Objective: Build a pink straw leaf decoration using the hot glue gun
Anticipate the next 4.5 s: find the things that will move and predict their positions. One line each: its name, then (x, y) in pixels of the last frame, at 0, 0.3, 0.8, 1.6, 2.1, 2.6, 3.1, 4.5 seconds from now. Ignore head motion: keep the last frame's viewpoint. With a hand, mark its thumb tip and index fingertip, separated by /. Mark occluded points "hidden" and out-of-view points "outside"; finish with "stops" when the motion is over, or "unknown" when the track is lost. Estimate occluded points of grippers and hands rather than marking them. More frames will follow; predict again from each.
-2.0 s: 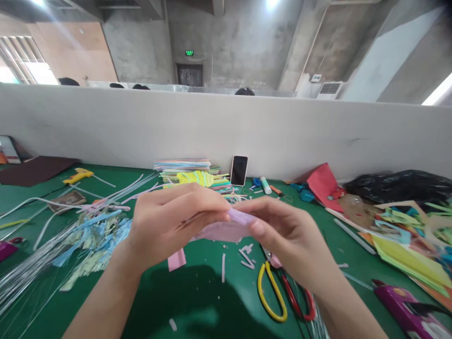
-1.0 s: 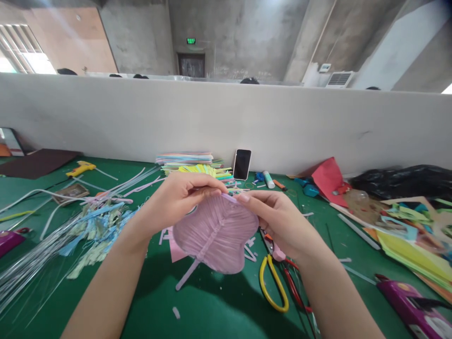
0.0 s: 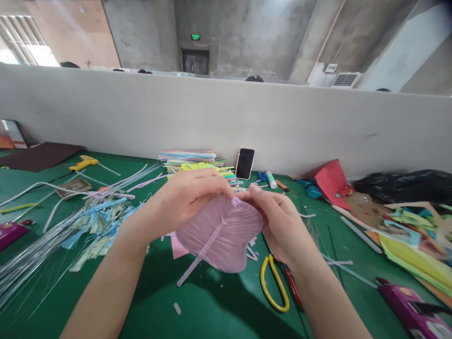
pink leaf-shaped fan with stem: (220, 231) (217, 232) (220, 229) (225, 213) (227, 215) (228, 228) (228, 227) (226, 233)
long pink fuzzy strip: (235, 201) (235, 202) (222, 189) (219, 183) (219, 188) (219, 196) (216, 202) (212, 206)
left hand: (218, 193)/(233, 205) (219, 195)/(234, 207) (217, 189)/(214, 193) (218, 190)/(211, 193) (225, 191)/(228, 191) (231, 189)/(236, 176) (231, 195)/(238, 188) (233, 196)/(237, 189)
right hand: (244, 189)/(231, 199) (225, 211)/(226, 202) (238, 197)/(237, 198) (244, 192)/(242, 192) (250, 196)/(249, 192) (253, 195)/(232, 178) (259, 186)/(247, 186) (249, 199)/(248, 202)

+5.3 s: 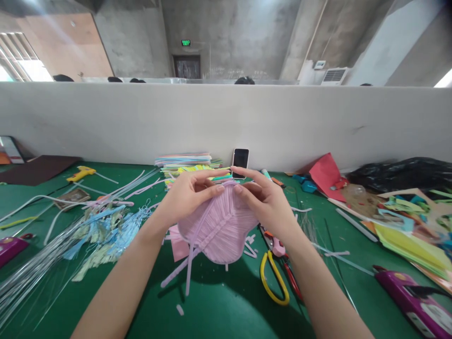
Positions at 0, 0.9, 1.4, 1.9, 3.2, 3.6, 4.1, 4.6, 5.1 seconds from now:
pink leaf-shaped fan with stem: (220, 224) (242, 232) (238, 233) (239, 234) (244, 236) (248, 240) (245, 239) (240, 248) (223, 259)
long pink fuzzy strip: (208, 205) (216, 207) (213, 206) (203, 212) (198, 234) (205, 234) (206, 231) (193, 229) (187, 247)
left hand: (228, 187)/(229, 178) (214, 211)/(228, 205) (203, 209)/(225, 206) (193, 215)/(223, 208) (185, 247)/(195, 246) (209, 262)/(205, 257) (216, 263)/(216, 217) (204, 248)/(215, 214) (185, 289)/(213, 222)
right hand: (236, 187)/(229, 180) (252, 190)/(241, 188) (248, 192)/(238, 190) (246, 193)/(237, 191) (249, 194)/(242, 193) (248, 198)/(242, 195) (246, 198)/(239, 196) (237, 207)/(230, 202) (221, 216)/(220, 216)

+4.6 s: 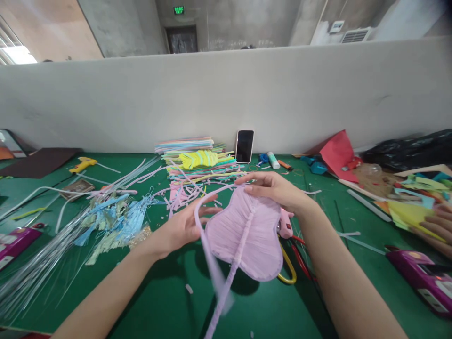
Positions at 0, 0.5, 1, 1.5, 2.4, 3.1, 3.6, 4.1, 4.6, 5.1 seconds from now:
pink leaf-shaped fan with stem: (246, 232) (229, 242) (220, 256) (206, 243) (209, 247) (216, 261) (219, 258) stops
long pink fuzzy strip: (197, 215) (192, 232) (202, 252) (235, 269) (253, 289) stops
left hand: (208, 234)/(219, 198) (191, 273)/(217, 207) (213, 219)/(215, 203) (204, 207)/(203, 203) (212, 218)/(208, 208) (212, 228)/(211, 216) (161, 194)/(160, 197) (161, 192)/(161, 198) (218, 234)/(220, 234) (217, 232)/(221, 227)
right hand: (243, 190)/(235, 186) (226, 201)/(225, 201) (216, 200)/(215, 203) (240, 212)/(235, 210) (209, 209)/(212, 210) (216, 228)/(219, 225) (228, 229)/(229, 225) stops

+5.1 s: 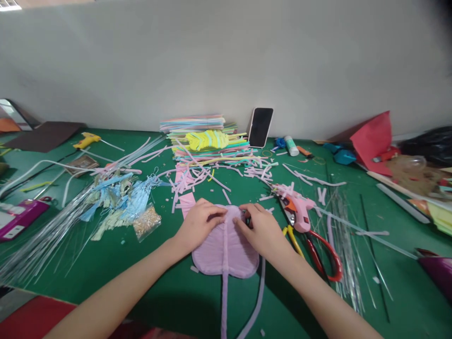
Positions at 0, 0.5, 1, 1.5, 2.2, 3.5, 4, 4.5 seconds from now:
left hand: (224, 218)/(229, 214) (220, 217)/(225, 207) (153, 182)/(156, 183) (169, 176)/(169, 177) (226, 212)/(227, 217) (223, 213)/(231, 212) (225, 217)/(224, 219) (226, 218)/(225, 216)
right hand: (238, 218)/(238, 211) (240, 217)/(240, 209) (244, 213)/(245, 207) (245, 216)/(245, 215) (245, 217)/(244, 213) (238, 222)/(235, 220) (236, 217)/(230, 218) (235, 217)/(225, 215)

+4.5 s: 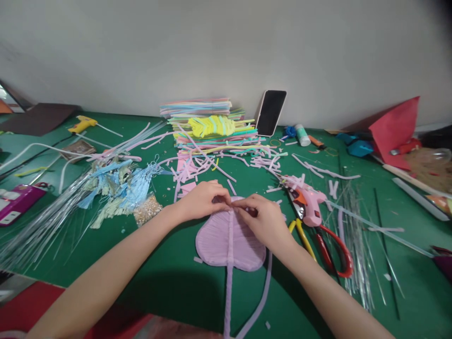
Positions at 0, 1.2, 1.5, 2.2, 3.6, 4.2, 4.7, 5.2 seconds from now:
left hand: (230, 209)/(230, 208) (161, 154)/(163, 151) (170, 153)/(168, 149) (183, 162)/(184, 165) (231, 202)/(233, 196) (243, 227)/(231, 192) (248, 249)/(233, 196) (254, 246)/(233, 196)
right hand: (240, 209)/(229, 206) (244, 207)/(239, 205) (245, 208)/(238, 206) (245, 208)/(238, 205) (236, 201)/(230, 198) (247, 204)/(237, 192) (233, 221)/(232, 196) (230, 221)/(230, 195)

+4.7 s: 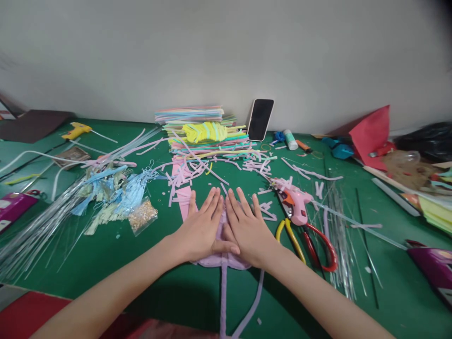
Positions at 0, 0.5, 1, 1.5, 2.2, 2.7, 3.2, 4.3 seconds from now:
left hand: (240, 249)/(226, 200) (246, 246)/(226, 200) (234, 240)/(221, 196) (212, 188)/(203, 196) (202, 184)/(197, 190) (165, 169)/(159, 177) (169, 177)/(161, 186) (219, 206)/(212, 209)
right hand: (226, 223)/(225, 199) (223, 223)/(223, 199) (231, 221)/(229, 197) (282, 210)/(266, 192) (286, 221)/(269, 208) (264, 221)/(260, 214) (261, 221)/(257, 216) (235, 235)/(238, 216)

